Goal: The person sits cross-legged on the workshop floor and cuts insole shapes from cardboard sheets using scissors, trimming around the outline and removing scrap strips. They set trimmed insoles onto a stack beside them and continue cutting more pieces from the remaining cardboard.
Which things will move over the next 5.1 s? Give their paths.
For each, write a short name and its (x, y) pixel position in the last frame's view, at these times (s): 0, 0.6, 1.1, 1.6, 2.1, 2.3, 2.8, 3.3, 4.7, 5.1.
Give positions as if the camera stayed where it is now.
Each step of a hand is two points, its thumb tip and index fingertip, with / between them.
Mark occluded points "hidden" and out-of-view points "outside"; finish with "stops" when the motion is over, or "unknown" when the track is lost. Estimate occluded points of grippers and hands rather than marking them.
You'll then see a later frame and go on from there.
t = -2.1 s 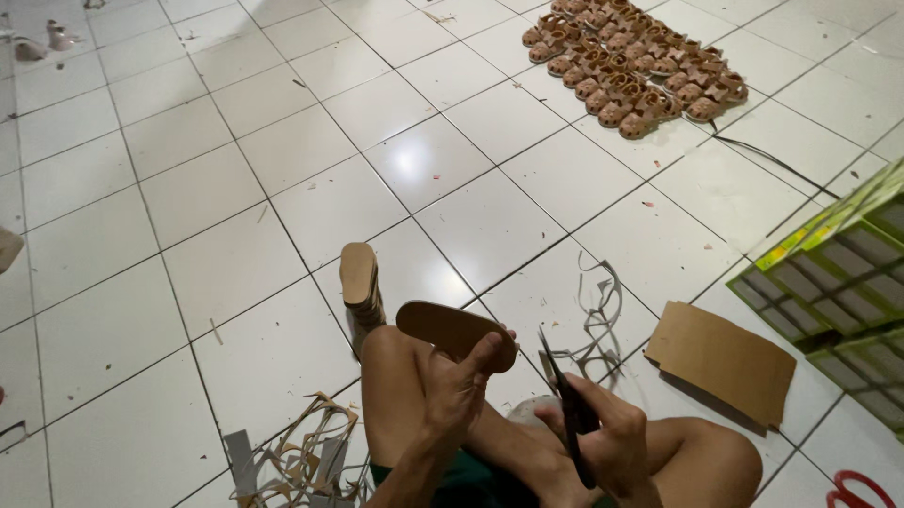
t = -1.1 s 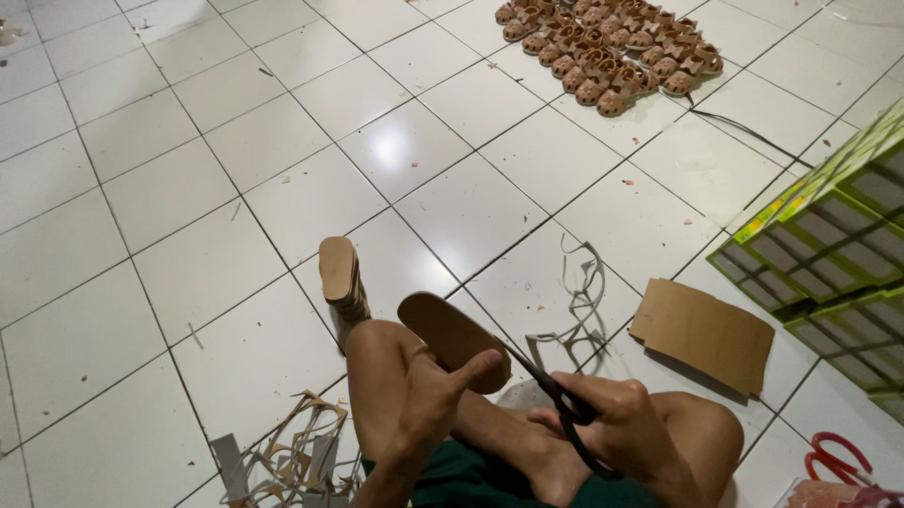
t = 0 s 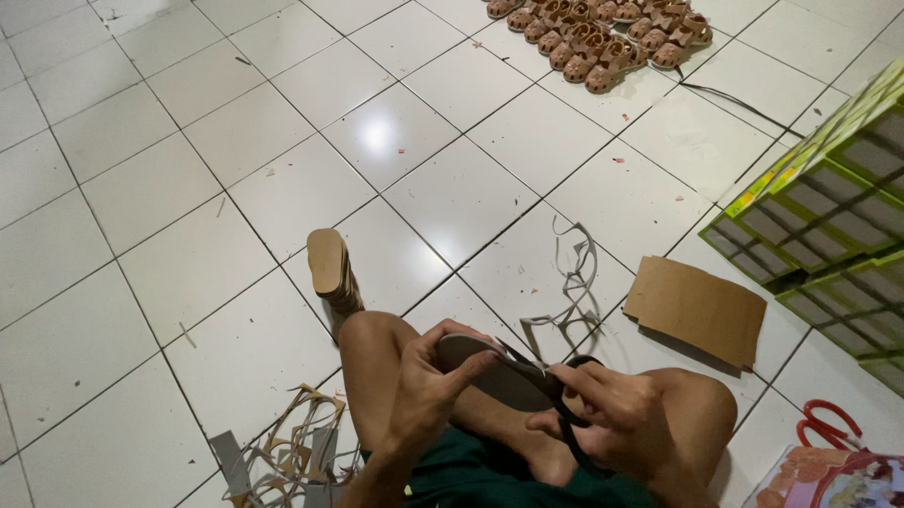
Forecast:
black scissors: (554, 391) (556, 404) (583, 356) (586, 361) (578, 368) (579, 371) (574, 378) (491, 367) (453, 383) (606, 364)
brown and grey cardboard insole: (492, 373) (491, 381) (530, 358) (535, 354) (527, 363) (528, 365) (525, 373) (443, 361) (324, 259) (324, 259)
left hand: (492, 360)/(487, 348) (494, 375)/(489, 360) (515, 358)/(497, 312) (509, 335)/(508, 304) (520, 327)/(523, 310) (509, 325)/(513, 312) (458, 289)/(485, 306) (444, 357)/(448, 340) (417, 300)/(397, 279) (535, 334)/(505, 279)
right hand: (533, 422)/(550, 366) (538, 440)/(560, 385) (554, 374)/(560, 358) (554, 373)/(564, 359) (548, 381)/(556, 365) (547, 383)/(556, 367) (545, 387)/(553, 371) (467, 377)/(484, 348) (431, 395)/(434, 395) (599, 331)/(589, 337)

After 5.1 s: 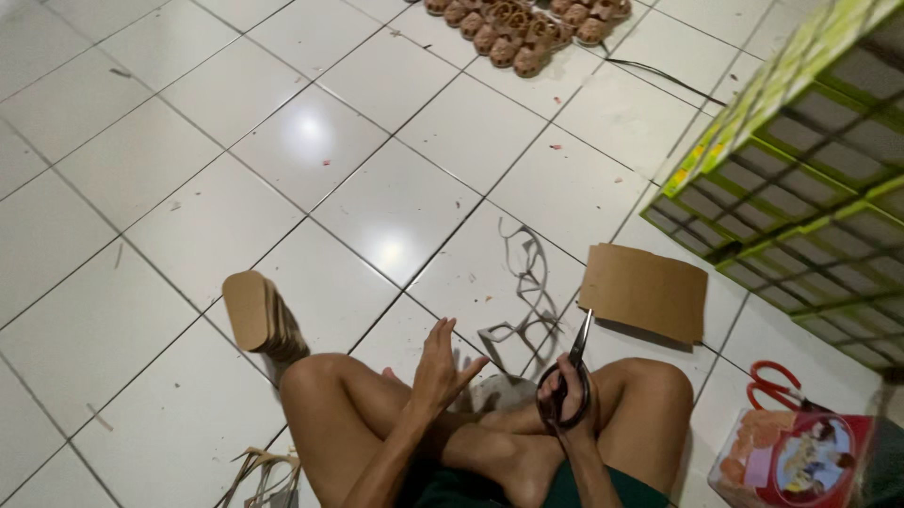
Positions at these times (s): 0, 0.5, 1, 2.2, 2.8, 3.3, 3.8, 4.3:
black scissors: (571, 373) (567, 369) (576, 369) (585, 345) (547, 377) (555, 375) (563, 373) (570, 370)
cardboard offcut with insole-shaped holes: (523, 301) (514, 304) (498, 349) (530, 354) (568, 350) (521, 336) (473, 322) (527, 349)
left hand: (497, 350)/(458, 297) (495, 296)/(509, 297) (431, 326)/(438, 353) (440, 316)/(462, 311) (508, 349)/(504, 340) unknown
right hand: (560, 340)/(551, 346) (592, 329)/(562, 329) (602, 346)/(557, 332) (550, 344)/(564, 326) (518, 333)/(528, 317) unknown

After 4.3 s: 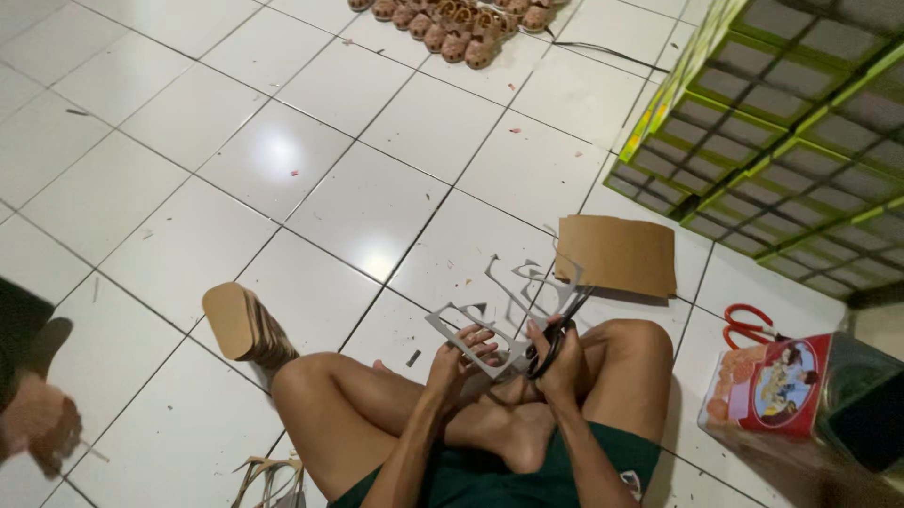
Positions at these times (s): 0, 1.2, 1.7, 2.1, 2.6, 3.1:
black scissors: (552, 334) (522, 346) (470, 386) (374, 441) (329, 489) (469, 354)
cardboard offcut with insole-shaped holes: (506, 316) (467, 319) (410, 372) outside outside outside
left hand: (478, 315)/(493, 303) (467, 315)/(475, 324) (402, 362)/(419, 354) (260, 478)/(270, 452) outside (391, 360)/(388, 344)
right hand: (523, 304)/(542, 303) (484, 335)/(496, 331) (436, 395)/(438, 367) (364, 466)/(338, 438) outside/(292, 488) (436, 364)/(439, 344)

